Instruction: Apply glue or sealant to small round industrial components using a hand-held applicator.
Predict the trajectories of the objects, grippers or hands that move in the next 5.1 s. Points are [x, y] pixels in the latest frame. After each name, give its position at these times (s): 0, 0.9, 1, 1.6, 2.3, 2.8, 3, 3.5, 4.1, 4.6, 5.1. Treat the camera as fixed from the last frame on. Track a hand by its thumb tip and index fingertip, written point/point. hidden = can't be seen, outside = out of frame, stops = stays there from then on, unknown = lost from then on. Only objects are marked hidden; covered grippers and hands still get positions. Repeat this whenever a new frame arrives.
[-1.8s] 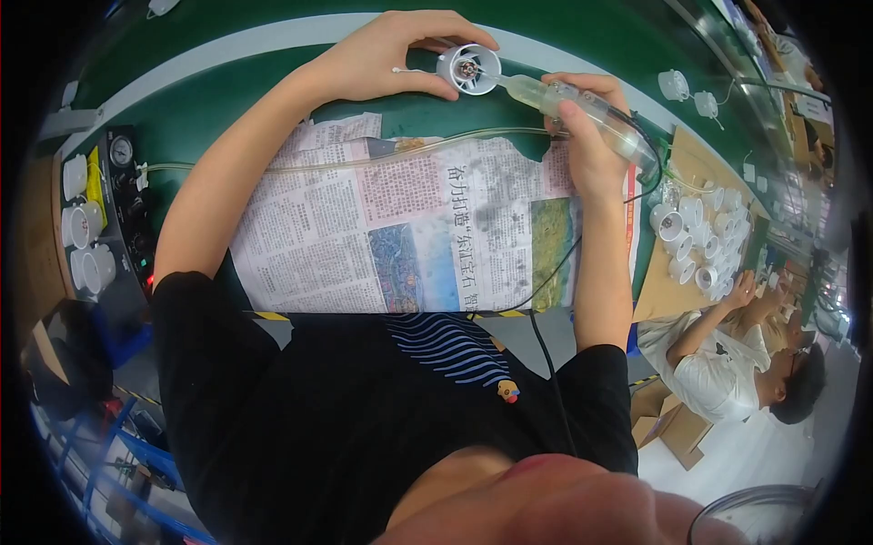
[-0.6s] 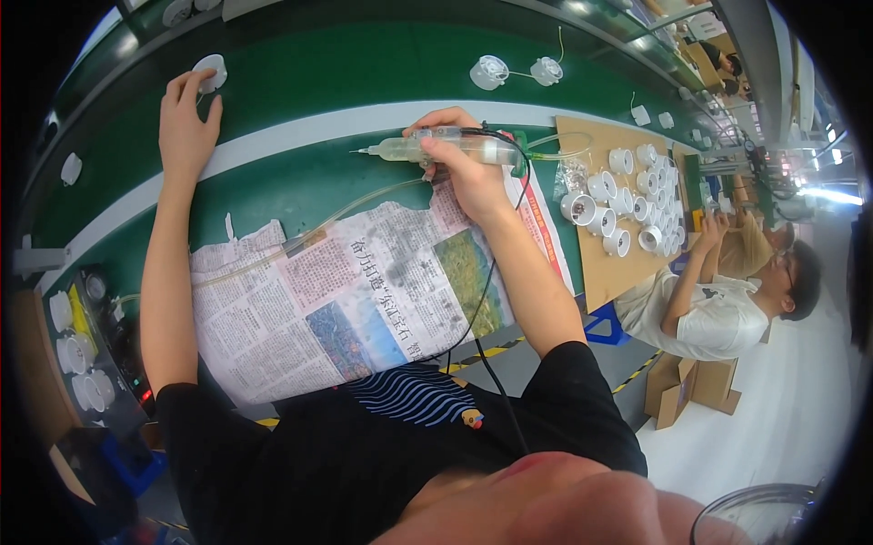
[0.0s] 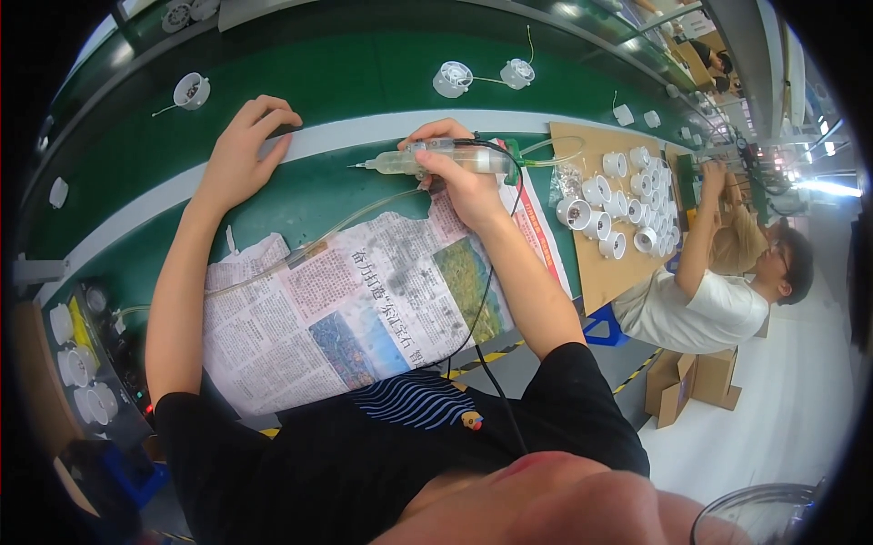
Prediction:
white round wired housing: [452, 79] [452, 79] [452, 79] [452, 79] [452, 79] [246, 122] [229, 125] [282, 158] [285, 212] [281, 214] hidden
left hand: [280, 136]/[289, 125] [283, 136]/[289, 125] [282, 135]/[288, 123] [282, 132]/[297, 103] [296, 128]/[315, 92] [289, 118]/[277, 76] [277, 108]/[256, 73] [326, 158]/[330, 111] [331, 197]/[351, 145] [334, 194]/[349, 142] [250, 104]/[234, 63]
right hand: [417, 153]/[416, 138] [411, 159]/[410, 143] [411, 159]/[410, 143] [412, 160]/[411, 144] [417, 157]/[415, 141] [414, 158]/[411, 144] [414, 158]/[411, 144] [457, 147]/[448, 124] [429, 158]/[424, 133] [418, 163]/[418, 140] [438, 147]/[438, 127]

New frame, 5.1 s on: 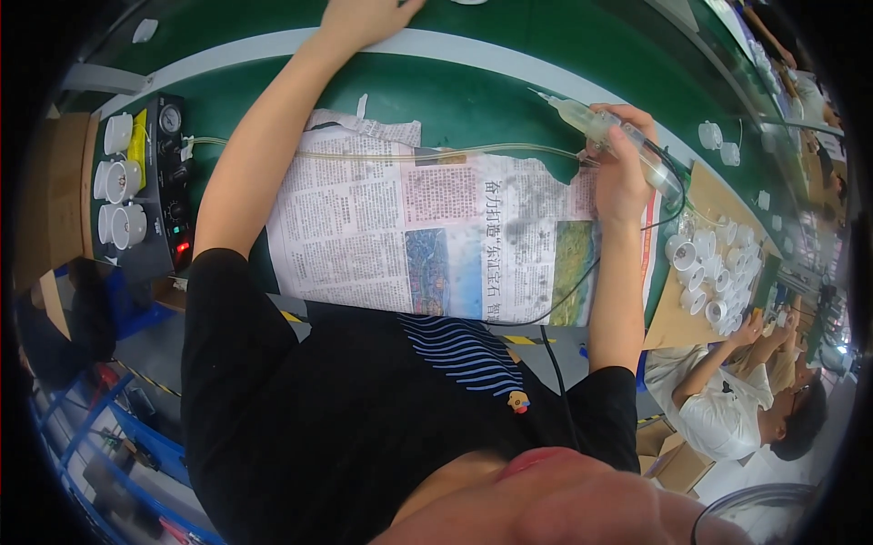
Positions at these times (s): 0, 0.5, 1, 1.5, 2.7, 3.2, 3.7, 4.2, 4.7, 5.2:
translucent glue syringe applicator: [614, 138] [623, 143] [636, 142] [614, 135] [616, 150] [621, 141] [611, 143] [608, 142] [605, 141] [633, 145]
white round wired housing: hidden [510, 28] [547, 89] [520, 79] [513, 91] [479, 14] [194, 15] stops
white round wired housing: [709, 135] [709, 135] [709, 135] [709, 135] [709, 135] [709, 135] [709, 135] [709, 135] [499, 14] [530, 70]
left hand: outside [488, 43]/[498, 1] [508, 98]/[533, 51] [523, 102]/[542, 51] [515, 110]/[534, 67] [468, 26]/outside [503, 56]/[542, 16] [492, 54]/[526, 3] [483, 43]/[519, 8] [514, 93]/[536, 43]
right hand: [613, 128]/[617, 110] [627, 133]/[620, 110] [647, 135]/[637, 110] [621, 127]/[613, 102] [595, 136]/[608, 114] [618, 130]/[624, 110] [601, 128]/[605, 111] unknown

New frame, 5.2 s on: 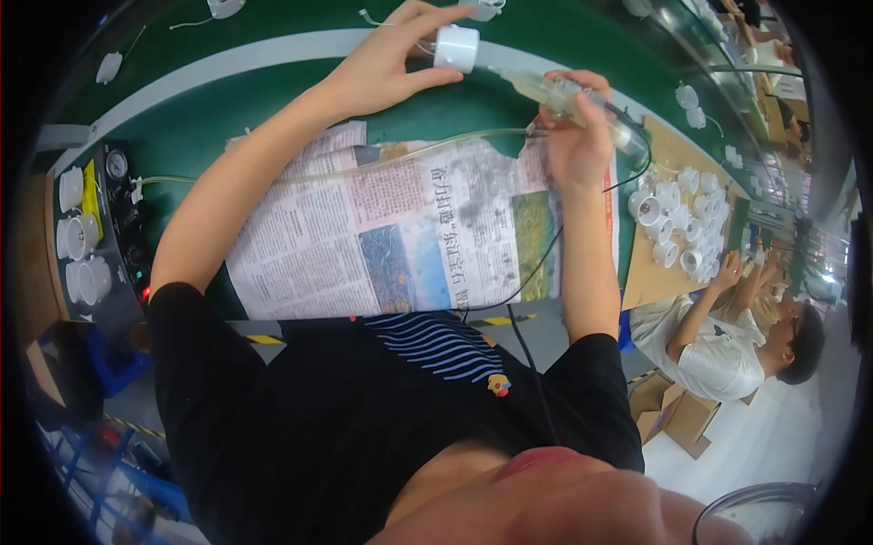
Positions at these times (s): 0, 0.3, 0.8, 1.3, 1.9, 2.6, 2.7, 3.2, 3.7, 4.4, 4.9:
translucent glue syringe applicator: [577, 108] [569, 111] [558, 110] [556, 108] [574, 108] [565, 108] [563, 107] [552, 110] [559, 111] [527, 125] [533, 120]
white round wired housing: [456, 49] [452, 61] [445, 69] [448, 62] hidden hidden hidden hidden hidden outside outside
white round wired housing: [484, 7] hidden hidden hidden outside [450, 66] [449, 66] [448, 67] [416, 12] hidden hidden
white round wired housing: [686, 97] [686, 97] [686, 97] [686, 97] [686, 97] [686, 97] [686, 97] [686, 97] [686, 97] [589, 23] [582, 42]
left hand: [447, 77]/[464, 23] [441, 90]/[470, 40] [444, 90]/[479, 44] [442, 61]/[477, 20] [382, 0]/outside [442, 96]/[473, 44] [440, 95]/[470, 44] [441, 96]/[470, 48] [408, 39]/outside [546, 17]/outside [510, 31]/[544, 4]
right hand: [583, 95]/[575, 75] [559, 98]/[556, 76] [538, 97]/[546, 77] [543, 98]/[549, 78] [560, 91]/[560, 73] [560, 95]/[557, 73] [555, 97]/[553, 76] [531, 99]/[541, 78] [537, 93]/[542, 76] [492, 116]/[493, 95] [492, 113]/[493, 92]

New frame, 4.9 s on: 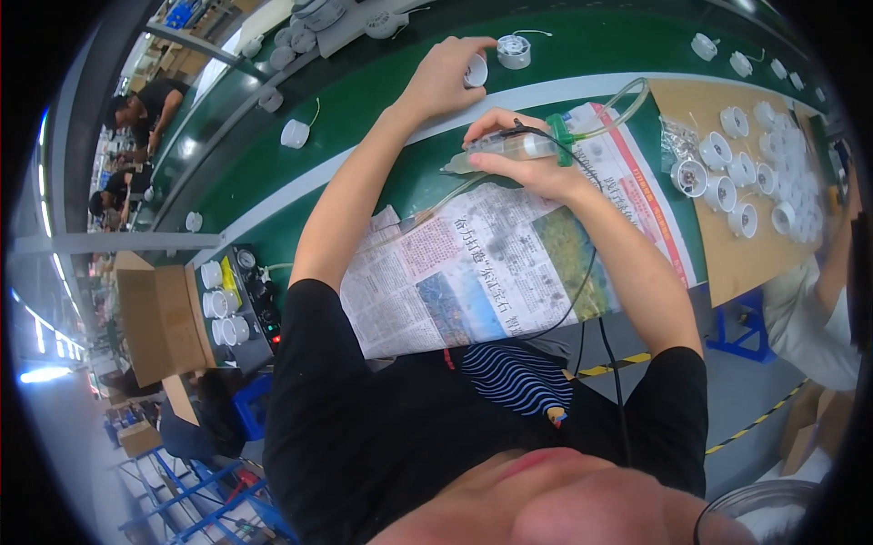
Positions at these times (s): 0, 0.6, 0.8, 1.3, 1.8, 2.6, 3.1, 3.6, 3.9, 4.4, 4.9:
translucent glue syringe applicator: [511, 149] [518, 141] [517, 141] [532, 127] [510, 147] [495, 166] [498, 159] [549, 116] [529, 131] [521, 133] [521, 135]
white round wired housing: [473, 71] [442, 63] [384, 87] [363, 176] [340, 188] [340, 205] [328, 207] [291, 164] [269, 139] stops
white round wired housing: [513, 52] [421, 64] [400, 69] [436, 148] [461, 147] [461, 147] [461, 147] [458, 155] [412, 148] [407, 154] [396, 157]
left hand: [484, 80]/[492, 41] [439, 86]/[454, 50] [395, 97]/[392, 71] [434, 175]/[423, 152] [433, 182]/[432, 137] [439, 203]/[452, 147] [439, 198]/[449, 147] [466, 183]/[462, 156] [443, 159]/[431, 126] [447, 166]/[442, 128] [447, 166]/[442, 128]
right hand: [470, 161]/[470, 143] [475, 149]/[476, 134] [479, 149]/[480, 131] [527, 116]/[512, 104] [504, 148]/[497, 118] [482, 173]/[480, 144] [485, 169]/[482, 138] [558, 103]/[537, 83] [512, 125]/[506, 108] [500, 132]/[500, 112] [495, 139]/[497, 116]

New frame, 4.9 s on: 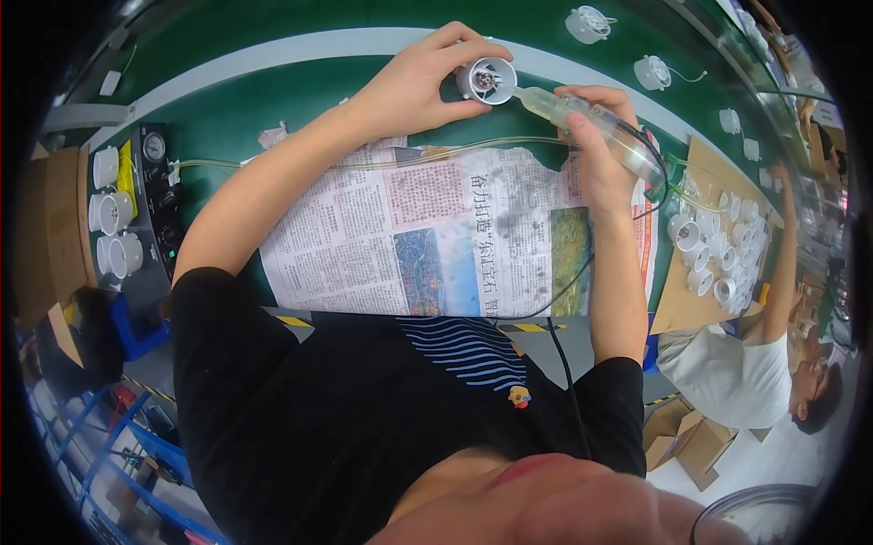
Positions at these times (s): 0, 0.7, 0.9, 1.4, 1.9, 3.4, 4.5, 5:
translucent glue syringe applicator: [597, 128] [588, 127] [590, 134] [643, 135] [636, 124] [619, 128] [625, 124] [637, 121]
white round wired housing: [488, 80] [277, 18] [223, 17] stops
white round wired housing: [588, 25] [588, 25] [588, 25] [581, 34] [519, 79] [511, 70] outside outside
white round wired housing: [652, 72] [652, 72] [652, 72] [623, 16] [564, 52] [546, 38] outside outside
white round wired housing: [730, 120] [730, 120] [730, 120] [730, 120] hidden hidden [619, 37] [573, 65]
left hand: [482, 105]/[505, 62] [465, 24]/[521, 1] [554, 46]/[594, 22] outside [531, 13]/[562, 47] [504, 5]/[543, 41] [571, 28]/[601, 19] [527, 83]/[555, 43]
right hand: [569, 115]/[580, 91] [556, 108]/[564, 87] [557, 114]/[562, 91] [629, 117]/[620, 92] [622, 101]/[621, 82] [595, 112]/[595, 92] [612, 107]/[596, 87] [619, 88]/[621, 80]

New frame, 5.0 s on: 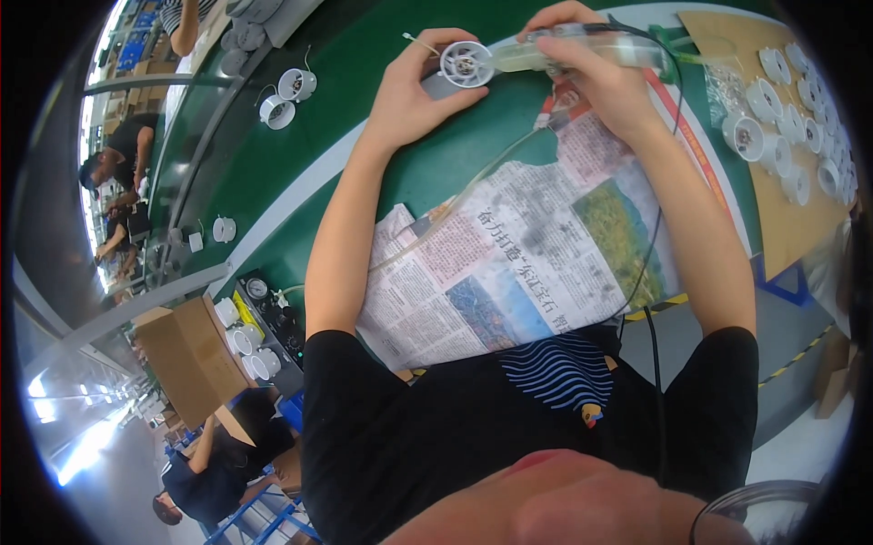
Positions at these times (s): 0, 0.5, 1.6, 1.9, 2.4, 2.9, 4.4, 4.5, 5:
translucent glue syringe applicator: [587, 53] [582, 52] [595, 29] [586, 37] [582, 52] [576, 58] [590, 42] [582, 45] [589, 40]
white round wired housing: [467, 64] [461, 65] [236, 178] stops
white round wired housing: outside outside outside outside outside outside [463, 54] [456, 55] [443, 66]
left hand: [478, 94]/[467, 41] [483, 101]/[475, 45] [453, 59]/[456, 44] [453, 57]/[454, 41] [451, 57]/[452, 44] [450, 50]/[445, 10] [472, 74]/[464, 25] stops
right hand: [536, 38]/[537, 26] [544, 46]/[545, 30] outside [588, 3]/[560, 6] [559, 27]/[549, 30] [549, 36]/[541, 32] [541, 32]/[540, 15] [540, 43]/[540, 18] [550, 39]/[552, 14]

